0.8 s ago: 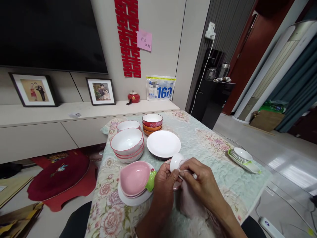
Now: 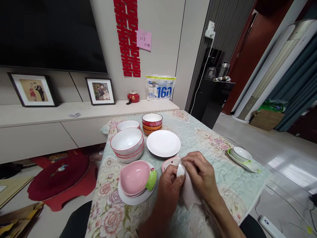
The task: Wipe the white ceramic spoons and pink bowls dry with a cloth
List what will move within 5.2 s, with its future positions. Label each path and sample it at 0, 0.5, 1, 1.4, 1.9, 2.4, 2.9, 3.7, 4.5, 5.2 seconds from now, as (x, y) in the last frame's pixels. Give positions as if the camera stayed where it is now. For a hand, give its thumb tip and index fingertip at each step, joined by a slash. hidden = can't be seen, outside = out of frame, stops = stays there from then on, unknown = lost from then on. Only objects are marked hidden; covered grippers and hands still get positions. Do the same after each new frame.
small white ceramic bowl: (181, 171) (187, 169) (182, 172) (181, 169) (189, 170) (187, 173) (184, 173) (183, 174) (191, 171) (187, 169)
pale pink cloth: (190, 190) (196, 186) (186, 187) (186, 185) (196, 182) (193, 186) (187, 189) (187, 186) (201, 186) (197, 181)
left hand: (186, 175)/(181, 178) (189, 175)/(186, 176) (187, 175)/(188, 177) (185, 171)/(186, 175) (190, 177)/(189, 181) (190, 178)/(190, 182) (190, 177)/(189, 181) (188, 178)/(189, 182) (191, 180)/(190, 180) (188, 176)/(188, 173)
right hand: (186, 161)/(182, 162) (195, 153)/(190, 162) (184, 163)/(178, 164) (184, 163)/(180, 154) (195, 152)/(187, 155) (194, 155)/(186, 155) (186, 165)/(181, 153) (185, 163)/(180, 155) (196, 150)/(187, 150) (194, 153)/(188, 152)

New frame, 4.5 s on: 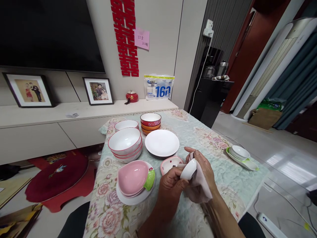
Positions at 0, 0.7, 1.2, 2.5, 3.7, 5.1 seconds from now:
small white ceramic bowl: (189, 170) (185, 168) (179, 163) (176, 162) (182, 165) (177, 169)
pale pink cloth: (199, 185) (195, 180) (194, 170) (185, 189) (191, 191) (184, 190)
left hand: (189, 179)/(188, 179) (186, 175)/(186, 173) (179, 165)/(180, 160) (178, 168)/(179, 163) (176, 164)/(173, 155) (176, 166)/(178, 157)
right hand: (195, 149)/(185, 149) (193, 152)/(187, 151) (196, 155)/(195, 143) (187, 163)/(185, 166) (189, 165)/(183, 161) (182, 165)/(177, 164)

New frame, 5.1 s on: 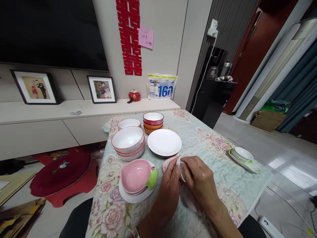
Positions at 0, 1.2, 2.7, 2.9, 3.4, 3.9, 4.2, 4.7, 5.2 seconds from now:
pale pink cloth: (187, 190) (185, 174) (183, 173) (188, 175) (184, 173) (183, 174) (187, 174) (191, 189) (191, 185)
left hand: (180, 166)/(181, 157) (180, 165)/(186, 158) (171, 159)/(174, 152) (179, 162)/(176, 151) (174, 159)/(181, 155) (171, 158)/(177, 152) (179, 165)/(181, 154) (188, 175)/(184, 155) (189, 176)/(185, 156)
right hand: (185, 165)/(180, 164) (185, 164)/(182, 165) (182, 174)/(180, 175) (182, 173)/(179, 172) (181, 174)/(179, 174) (181, 177)/(176, 175) (187, 175)/(179, 173) (188, 166)/(183, 166) (189, 164)/(184, 164)

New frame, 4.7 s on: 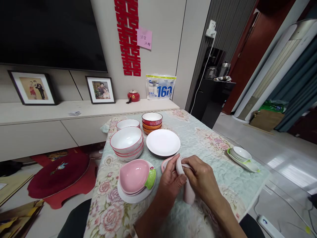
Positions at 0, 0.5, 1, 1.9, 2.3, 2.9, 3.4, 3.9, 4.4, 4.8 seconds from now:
small white ceramic bowl: (179, 167) (180, 167) (180, 167) (178, 166) (178, 166) (180, 169) (180, 167) (180, 167) (181, 174) (184, 171)
pale pink cloth: (189, 189) (189, 185) (192, 190) (188, 189) (193, 188) (187, 180) (194, 188) (191, 184) (191, 177) (195, 176)
left hand: (186, 175)/(182, 155) (186, 175)/(183, 156) (186, 175)/(182, 154) (184, 173)/(179, 154) (184, 173)/(179, 152) (182, 169)/(183, 156) (186, 176)/(181, 154) (183, 171)/(180, 156) (184, 171)/(191, 173) (187, 176)/(188, 165)
right hand: (186, 165)/(181, 166) (187, 163)/(182, 163) (183, 164)/(184, 163) (184, 168)/(177, 165) (183, 167)/(179, 163) (185, 166)/(177, 165) (185, 166)/(181, 164) (190, 164)/(183, 163) (189, 166)/(183, 159) (194, 164)/(190, 162)

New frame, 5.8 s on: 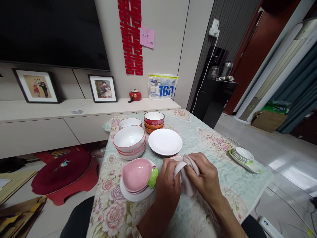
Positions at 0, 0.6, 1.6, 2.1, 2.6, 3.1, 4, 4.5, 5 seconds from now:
pale pink cloth: (188, 177) (186, 168) (187, 185) (189, 180) (187, 168) (197, 185) (199, 188) (196, 190) (189, 174)
left hand: (176, 170)/(183, 165) (176, 171)/(184, 170) (174, 168)/(176, 163) (176, 170)/(181, 168) (177, 173)/(183, 170) (178, 167)/(177, 158) (185, 170)/(183, 154) (189, 175)/(184, 154) (185, 168)/(186, 155)
right hand: (188, 164)/(183, 160) (191, 166)/(184, 161) (184, 163)/(179, 161) (188, 164)/(182, 159) (191, 165)/(183, 158) (193, 163)/(187, 160) (185, 172)/(181, 174) (186, 167)/(184, 164) (188, 166)/(181, 167)

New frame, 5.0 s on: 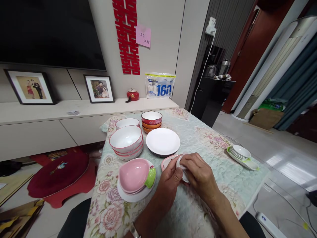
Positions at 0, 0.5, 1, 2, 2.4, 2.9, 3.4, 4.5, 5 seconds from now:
small white ceramic bowl: (182, 168) (175, 162) (186, 163) (183, 165) (180, 167) (184, 162) (173, 157) (180, 162) (181, 161)
pale pink cloth: (185, 173) (190, 187) (199, 179) (191, 174) (188, 180) (198, 175) (182, 174) (188, 178) (191, 175)
left hand: (181, 167)/(183, 155) (177, 164)/(174, 153) (181, 165)/(181, 163) (181, 173)/(181, 176) (182, 172)/(182, 174) (185, 169)/(183, 166) (176, 162)/(177, 158) (183, 170)/(185, 173) (184, 170)/(186, 169)
right hand: (185, 165)/(177, 166) (179, 179)/(173, 167) (195, 162)/(193, 154) (189, 157)/(185, 152) (186, 163)/(180, 157) (194, 154)/(189, 149) (181, 164)/(178, 154) (190, 160)/(185, 156) (191, 157)/(190, 153)

